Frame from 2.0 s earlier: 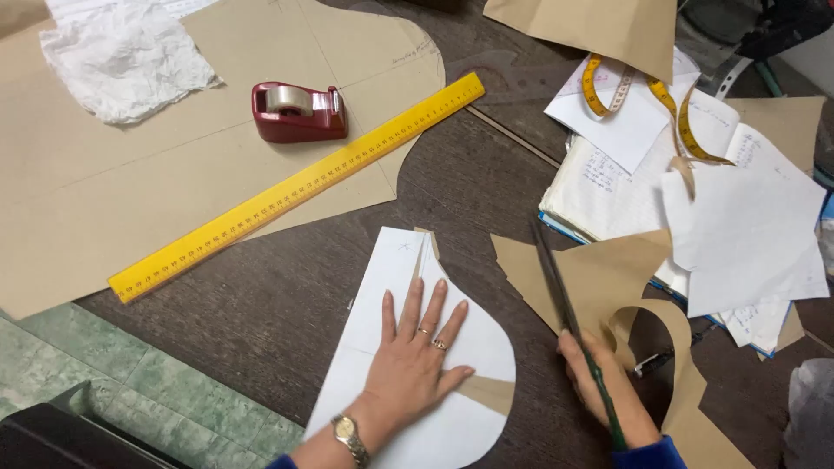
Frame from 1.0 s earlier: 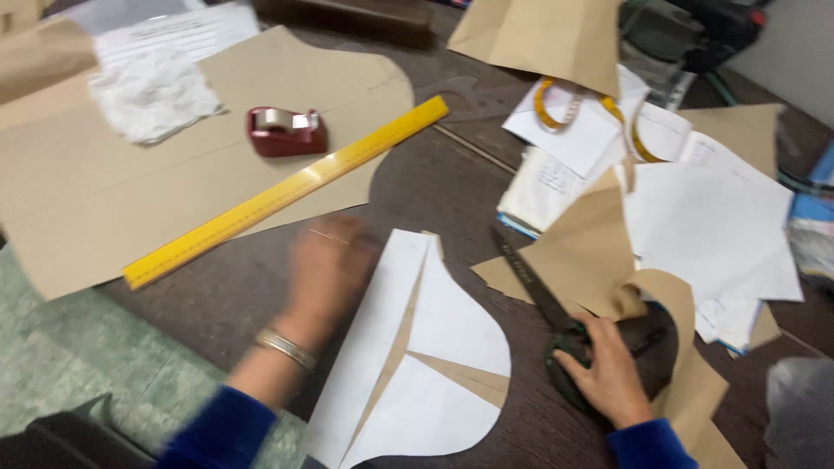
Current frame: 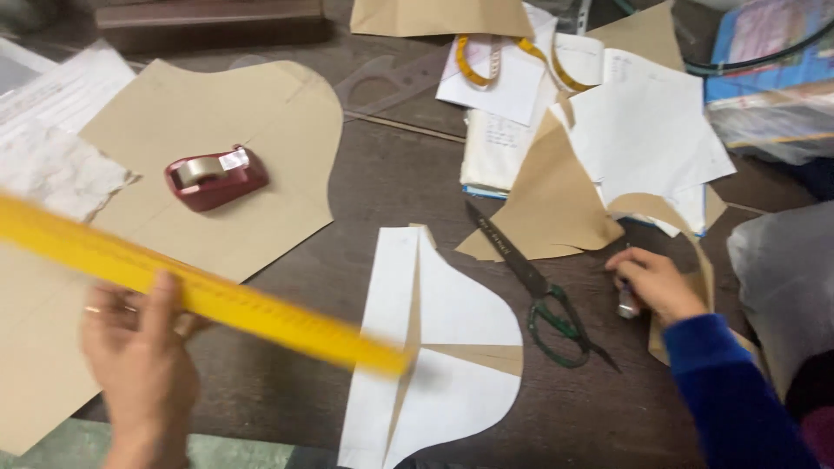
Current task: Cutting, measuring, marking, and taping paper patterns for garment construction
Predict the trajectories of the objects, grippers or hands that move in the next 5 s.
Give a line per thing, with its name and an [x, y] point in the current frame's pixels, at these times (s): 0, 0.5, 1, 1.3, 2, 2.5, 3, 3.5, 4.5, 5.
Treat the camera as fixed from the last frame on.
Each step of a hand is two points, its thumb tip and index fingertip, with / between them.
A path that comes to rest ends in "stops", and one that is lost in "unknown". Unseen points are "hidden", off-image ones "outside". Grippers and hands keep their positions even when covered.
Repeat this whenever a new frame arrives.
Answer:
long yellow ruler: [169, 280] [232, 267] [259, 253] [261, 241] stops
black pen: [627, 289] [512, 277] [444, 253] [447, 252] [449, 250] stops
left hand: [162, 276]/[152, 285] [283, 261]/[273, 265] [369, 268]/[366, 245] [364, 262]/[376, 242] [356, 259]/[373, 235] [358, 258]/[374, 236] stops
right hand: [619, 269]/[609, 269] [471, 271]/[491, 273] [418, 260]/[429, 247] [417, 255]/[429, 245] [419, 256]/[431, 241] [418, 253]/[430, 242] stops

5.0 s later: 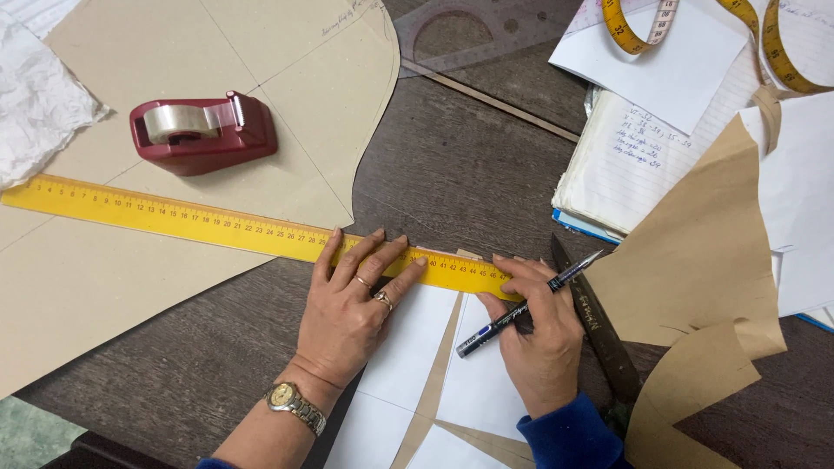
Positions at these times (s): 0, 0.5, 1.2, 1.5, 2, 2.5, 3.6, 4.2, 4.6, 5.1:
white sleeve pattern with brown paper backing: [430, 395] [430, 395] [430, 395] [430, 395] [430, 395] [449, 388] [286, 388] [318, 386] stops
large green-handled scissors: [611, 357] [611, 357] [611, 357] [611, 357] [611, 357] [617, 371] [619, 363] [636, 396] [585, 410] [558, 389]
long yellow ruler: [265, 236] [265, 233] [258, 229] [257, 230] [257, 198] [247, 193] stops
black pen: [528, 305] [580, 268] [544, 261] [614, 171] [566, 138] [551, 110] stops
left hand: [395, 280]/[423, 258] [401, 280]/[423, 260] [401, 277]/[423, 257] [402, 280]/[416, 259] [389, 288]/[371, 249] [372, 437]/[348, 412] [422, 423]/[376, 356] [447, 420]/[413, 344] [430, 406]/[418, 341] [433, 408]/[416, 343]
right hand: [481, 294]/[502, 290] [529, 254]/[500, 247] [486, 251]/[474, 246] [543, 185]/[533, 210] [529, 144]/[520, 159] [614, 440]/[628, 398] [647, 463]/[664, 406] [605, 460]/[612, 427] [615, 454]/[579, 461] [566, 428]/[539, 423]

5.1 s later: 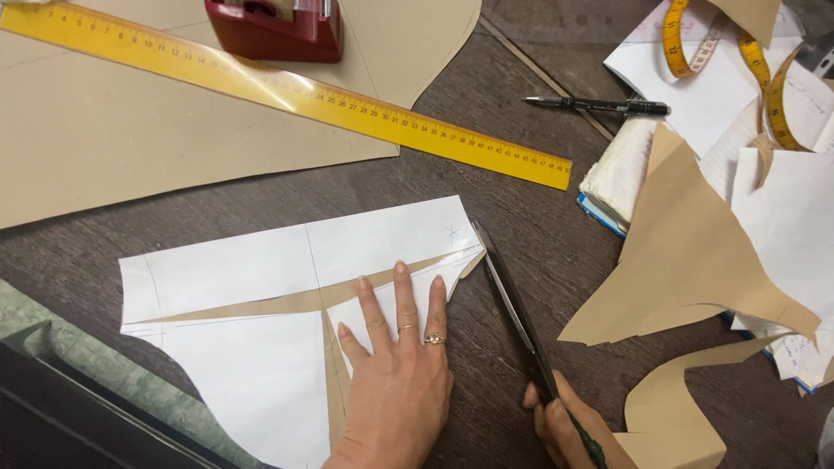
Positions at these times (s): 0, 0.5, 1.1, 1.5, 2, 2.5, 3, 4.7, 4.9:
white sleeve pattern with brown paper backing: [310, 317] [310, 317] [310, 317] [310, 317] [310, 317] [310, 317] [338, 306] [461, 341] [459, 359]
large green-handled scissors: [540, 365] [546, 363] [549, 360] [548, 360] [549, 363] [553, 361] [557, 373] [533, 392] [545, 406]
left hand: [436, 353]/[439, 283] [439, 346]/[443, 279] [442, 342]/[445, 277] [440, 341]/[444, 278] [442, 340]/[444, 278] [442, 340]/[443, 277] [460, 315]/[442, 320] [560, 220]/[550, 186] [587, 218]/[569, 199]
right hand: [549, 395]/[517, 393] [566, 372]/[541, 385] [556, 389]/[532, 367] [553, 387]/[525, 375] [550, 384]/[525, 377] [554, 381]/[537, 379] [578, 400]/[534, 408] [534, 429]/[514, 425] [534, 443]/[521, 439]

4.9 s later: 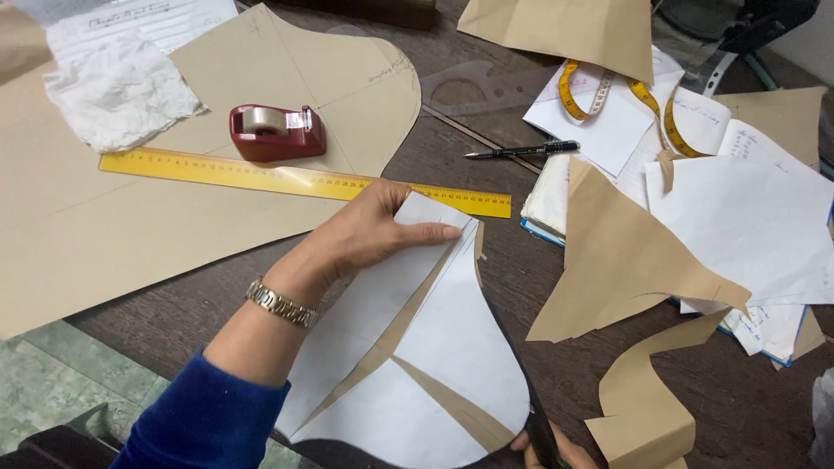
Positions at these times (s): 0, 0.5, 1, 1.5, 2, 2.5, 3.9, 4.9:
white sleeve pattern with brown paper backing: [401, 349] [404, 364] [417, 368] [432, 351] [409, 353] [406, 348] [391, 346] [372, 335]
large green-handled scissors: [536, 414] [539, 423] [539, 427] [540, 424] [537, 441] [528, 426] [521, 418] [529, 437]
left hand: [458, 235]/[460, 225] [464, 252]/[474, 217] [442, 261]/[446, 249] [433, 242]/[434, 238] [412, 234]/[410, 227] [391, 241]/[396, 226] [387, 254]/[392, 249] [323, 250]/[329, 243]
right hand: [527, 449]/[516, 447] [534, 444]/[520, 444] outside [556, 466]/outside outside/[550, 452] outside/[538, 464] outside/[550, 435] outside/[569, 461]

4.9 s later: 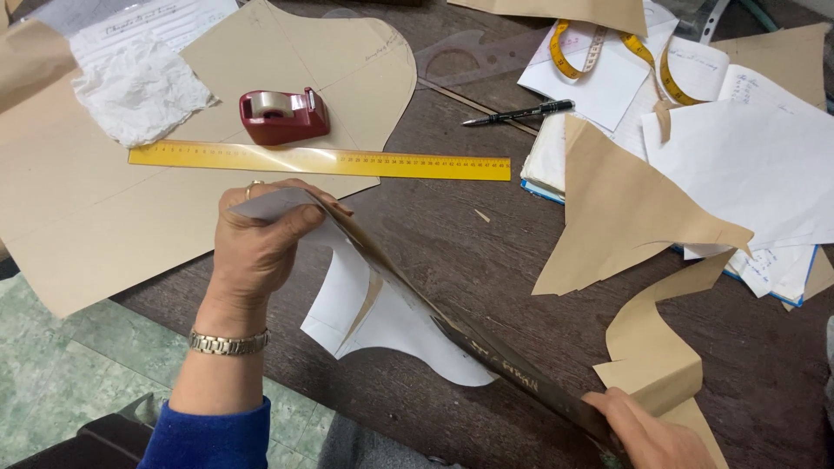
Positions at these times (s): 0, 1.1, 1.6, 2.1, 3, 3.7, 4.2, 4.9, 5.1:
white sleeve pattern with brown paper backing: [378, 293] [401, 294] [408, 286] [379, 221] [402, 211] [400, 210] [405, 209] stops
large green-handled scissors: [537, 388] [535, 349] [576, 363] [638, 306] [611, 427] [591, 424] [591, 426] [573, 421] [563, 423]
left hand: [325, 212]/[330, 206] [366, 200]/[370, 188] [373, 180]/[378, 162] [270, 162]/[342, 112] [479, 308]/[491, 287] [474, 300]/[485, 290] [470, 296]/[483, 286] [471, 304]/[483, 287] [478, 304]/[491, 279]
right hand: [572, 455]/[577, 408] [570, 405]/[545, 366] [568, 397]/[549, 359] [685, 378]/[600, 331] [613, 462]/[609, 445] [608, 455]/[578, 445] [628, 450]/[573, 455] [588, 453]/[561, 435] [573, 451]/[551, 439]

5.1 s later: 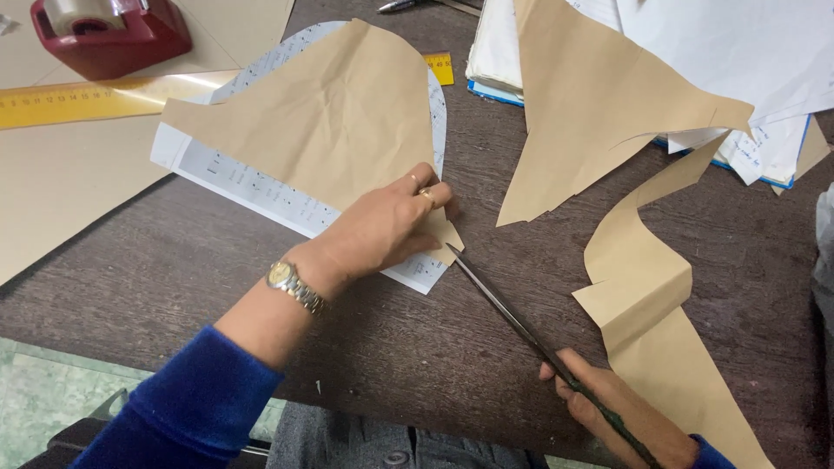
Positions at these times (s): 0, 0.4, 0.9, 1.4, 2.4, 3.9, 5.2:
white sleeve pattern with brown paper backing: [326, 132] [315, 133] [317, 131] [315, 130] [318, 125] [325, 125] [323, 214]
large green-handled scissors: [550, 360] [540, 346] [535, 342] [520, 347] [474, 336] [655, 283] [757, 293]
triangular brown paper offcut with curved tail: [586, 100] [586, 100] [586, 100] [586, 100] [586, 100] [639, 86] [631, 92]
left hand: [437, 246]/[448, 213] [397, 231]/[389, 200] [395, 229]/[386, 201] [395, 229]/[387, 200] [391, 225]/[386, 196] [443, 302]/[463, 242] [352, 257]/[397, 179]
right hand: [564, 391]/[538, 376] [546, 373]/[526, 368] [533, 363]/[530, 369] [512, 366]/[521, 371] [464, 349]/[463, 359] [620, 307]/[662, 308] [746, 304]/[737, 304]

